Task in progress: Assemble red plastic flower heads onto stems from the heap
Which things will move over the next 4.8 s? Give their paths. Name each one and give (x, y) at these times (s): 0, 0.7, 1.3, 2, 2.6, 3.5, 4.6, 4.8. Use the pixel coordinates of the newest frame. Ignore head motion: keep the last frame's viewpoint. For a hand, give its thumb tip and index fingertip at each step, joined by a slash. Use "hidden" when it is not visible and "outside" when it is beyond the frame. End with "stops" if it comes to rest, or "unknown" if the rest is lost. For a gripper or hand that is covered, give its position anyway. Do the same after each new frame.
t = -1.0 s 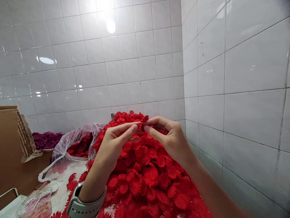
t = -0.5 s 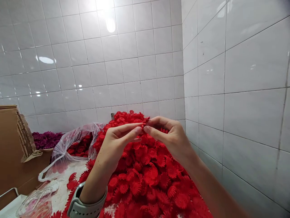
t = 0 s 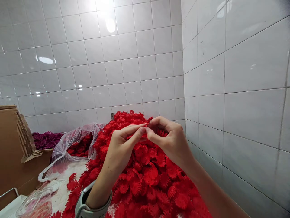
red plastic flower head: (146, 125) (144, 124) (125, 117) (140, 127) (140, 129) (147, 128) (150, 130) (150, 130)
red plastic flower head: hidden (157, 124) (157, 140) (155, 166) stops
left hand: (147, 128)/(152, 122) (139, 126)/(141, 127) (121, 117)/(121, 119) (139, 123)/(143, 128) (138, 124)/(143, 129) (149, 133)/(151, 129) (153, 136)/(152, 132) (155, 135)/(153, 133)
right hand: (145, 130)/(148, 132) (160, 121)/(166, 130) (156, 139)/(167, 146) (142, 134)/(144, 134) (144, 137)/(145, 136) (148, 129)/(153, 136) (150, 133)/(156, 136) (149, 134)/(154, 136)

